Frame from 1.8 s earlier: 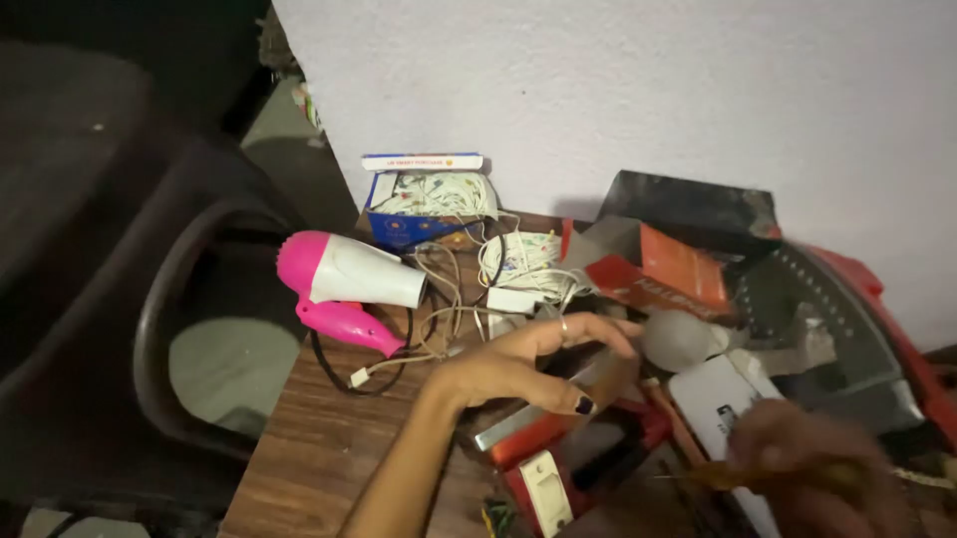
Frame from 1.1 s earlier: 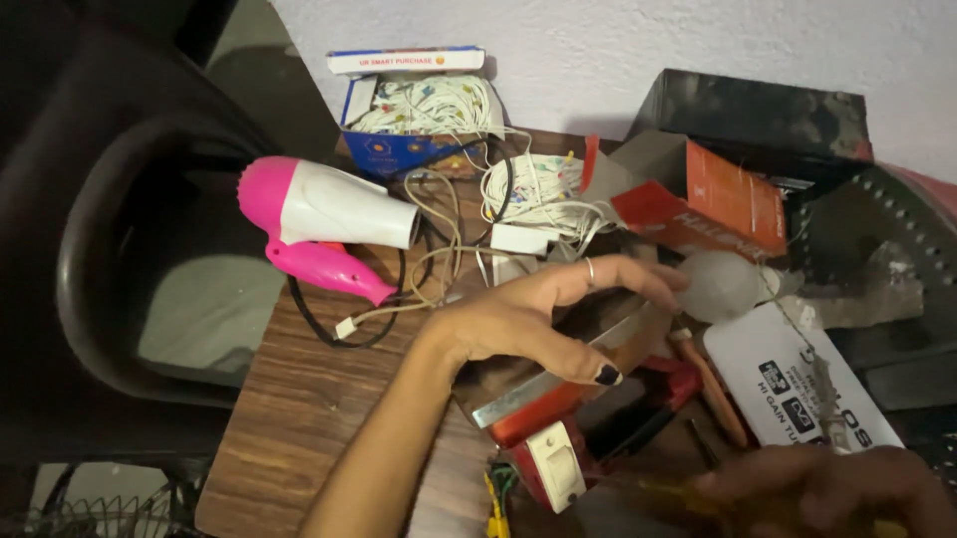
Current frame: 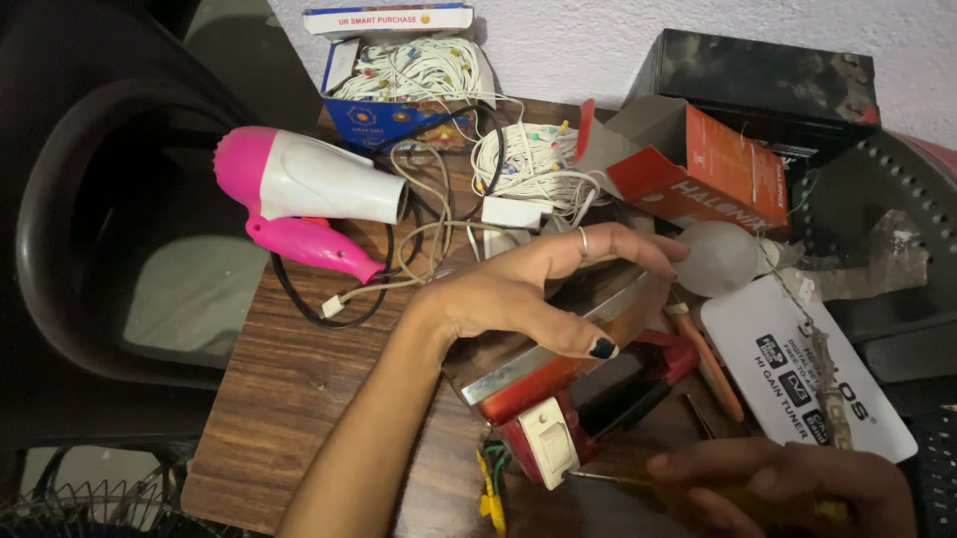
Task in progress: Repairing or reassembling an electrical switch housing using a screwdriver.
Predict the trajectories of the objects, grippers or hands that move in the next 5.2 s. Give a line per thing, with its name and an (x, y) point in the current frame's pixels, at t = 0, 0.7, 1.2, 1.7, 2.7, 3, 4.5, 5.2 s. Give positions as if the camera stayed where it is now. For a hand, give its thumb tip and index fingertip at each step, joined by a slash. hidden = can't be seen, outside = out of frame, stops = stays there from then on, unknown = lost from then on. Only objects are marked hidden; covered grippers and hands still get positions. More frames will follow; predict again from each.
yellow tester screwdriver: (703, 493) hidden hidden (651, 527) (676, 512) (708, 506) hidden hidden
red electric iron with white switch: (580, 377) (578, 377) (577, 379) (618, 357) (630, 354) (631, 351) (634, 354) (639, 353)
left hand: (582, 353)/(657, 279) (581, 353)/(658, 281) (584, 357)/(665, 279) (625, 334)/(684, 265) (633, 328)/(704, 264) (640, 328)/(702, 258) (652, 332)/(711, 257) (656, 330)/(716, 256)

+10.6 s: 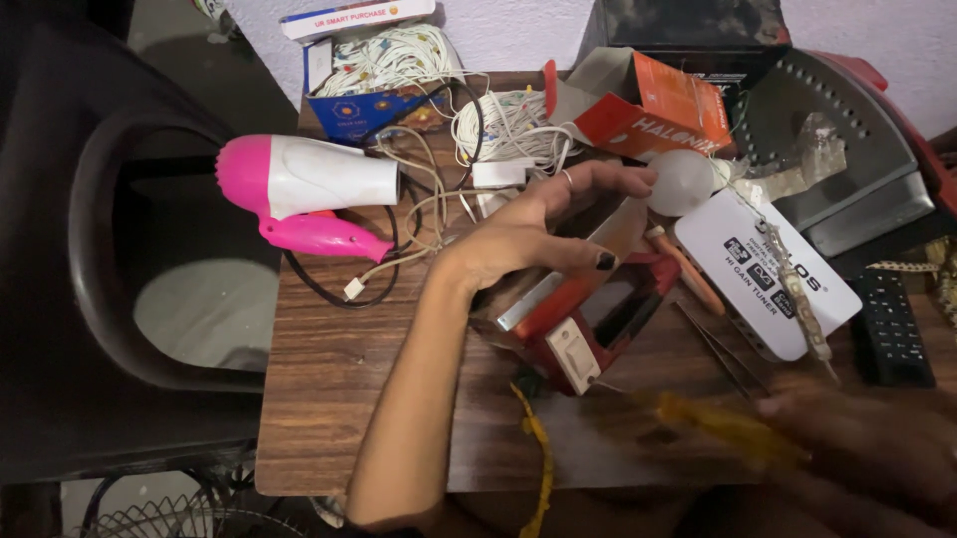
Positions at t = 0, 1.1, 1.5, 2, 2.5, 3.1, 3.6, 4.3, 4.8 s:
yellow tester screwdriver: (709, 420) (707, 412) (708, 404) (701, 428) (705, 396) (718, 397) (720, 409) (708, 393) (715, 413)
right hand: (782, 487)/(757, 457) (795, 483)/(778, 442) (803, 445)/(787, 397) (780, 494)/(752, 456) (810, 429)/(781, 388) (811, 400)/(810, 407) (905, 408)/(889, 399) (792, 456)/(760, 412) (807, 479)/(773, 423)

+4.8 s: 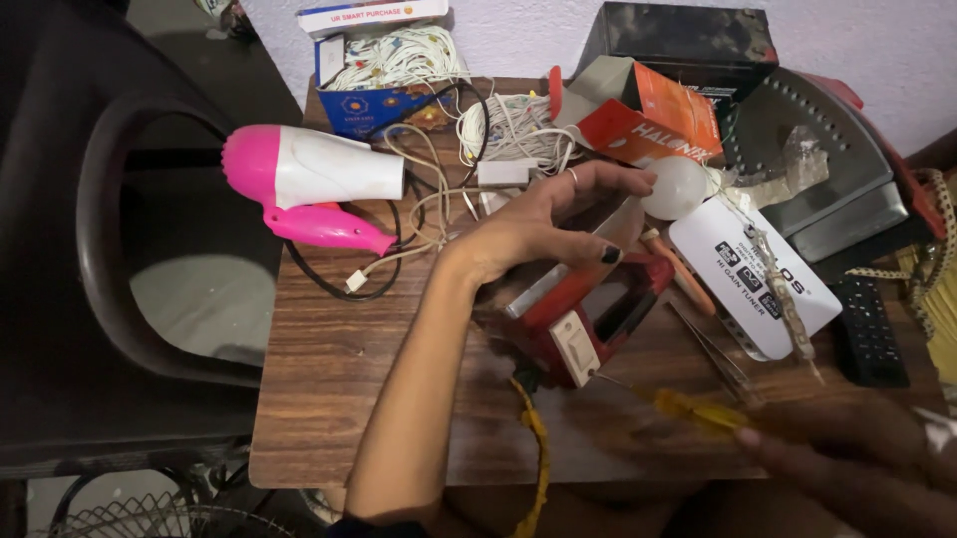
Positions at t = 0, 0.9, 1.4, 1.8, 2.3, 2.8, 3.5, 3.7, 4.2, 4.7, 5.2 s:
yellow tester screwdriver: (700, 412) (711, 376) (682, 393) (689, 396) (691, 395) (688, 396) (673, 377) (678, 377) (689, 394) (683, 411) (680, 395)
left hand: (605, 262)/(643, 191) (580, 401)/(563, 343) (580, 384)/(569, 343) stops
right hand: (786, 476)/(755, 422) (760, 383)/(756, 341) (774, 450)/(718, 384) (743, 434)/(735, 370) (731, 434)/(712, 368) (746, 445)/(727, 386) (747, 400)/(729, 376) (745, 384)/(749, 387) (761, 433)/(729, 381) (780, 472)/(717, 415) (741, 437)/(715, 394)

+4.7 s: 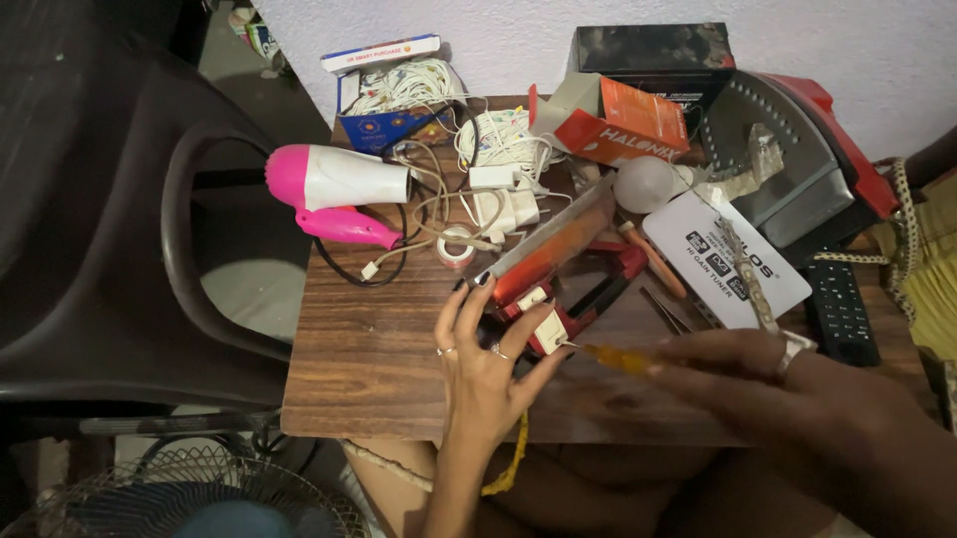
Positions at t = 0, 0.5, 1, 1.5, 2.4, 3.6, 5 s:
yellow tester screwdriver: (631, 362) (639, 356) (663, 351) (640, 344) hidden (643, 396) hidden
right hand: (727, 420)/(668, 370) (700, 396)/(681, 360) (704, 381)/(711, 359) (640, 377)/(658, 362) (581, 359)/(557, 324) (572, 349)/(566, 327) (573, 351)/(561, 323)

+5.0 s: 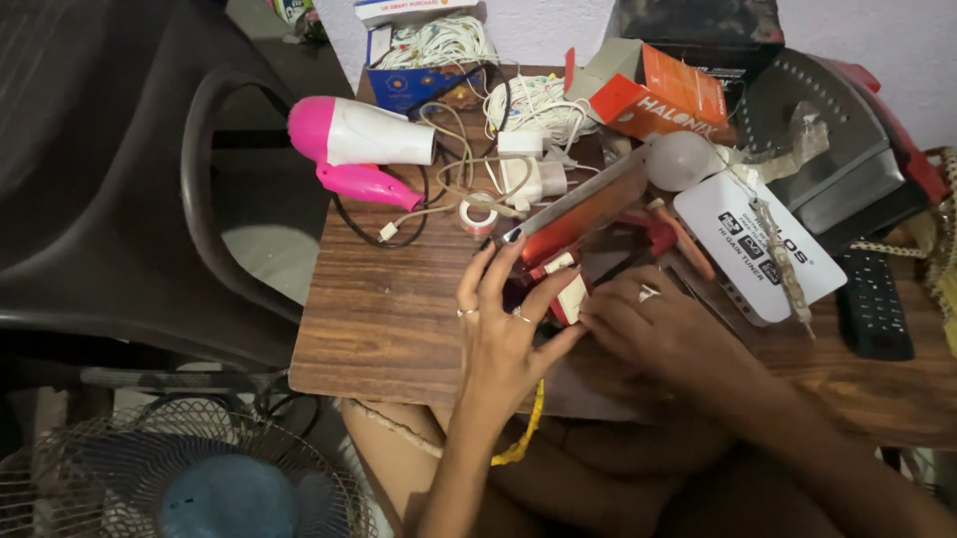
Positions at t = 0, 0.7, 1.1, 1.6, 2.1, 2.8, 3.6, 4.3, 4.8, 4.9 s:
yellow tester screwdriver: hidden (683, 338) (721, 337) (688, 322) (676, 320) (673, 296) (667, 301) stops
left hand: (578, 326)/(570, 275) (575, 320)/(581, 300) (581, 315)/(576, 291) stops
right hand: (598, 339)/(589, 309) (695, 375)/(714, 353) (726, 360)/(733, 324) (693, 344)/(714, 309) (691, 343)/(706, 308) (710, 313)/(702, 284) (744, 354)/(708, 303) stops

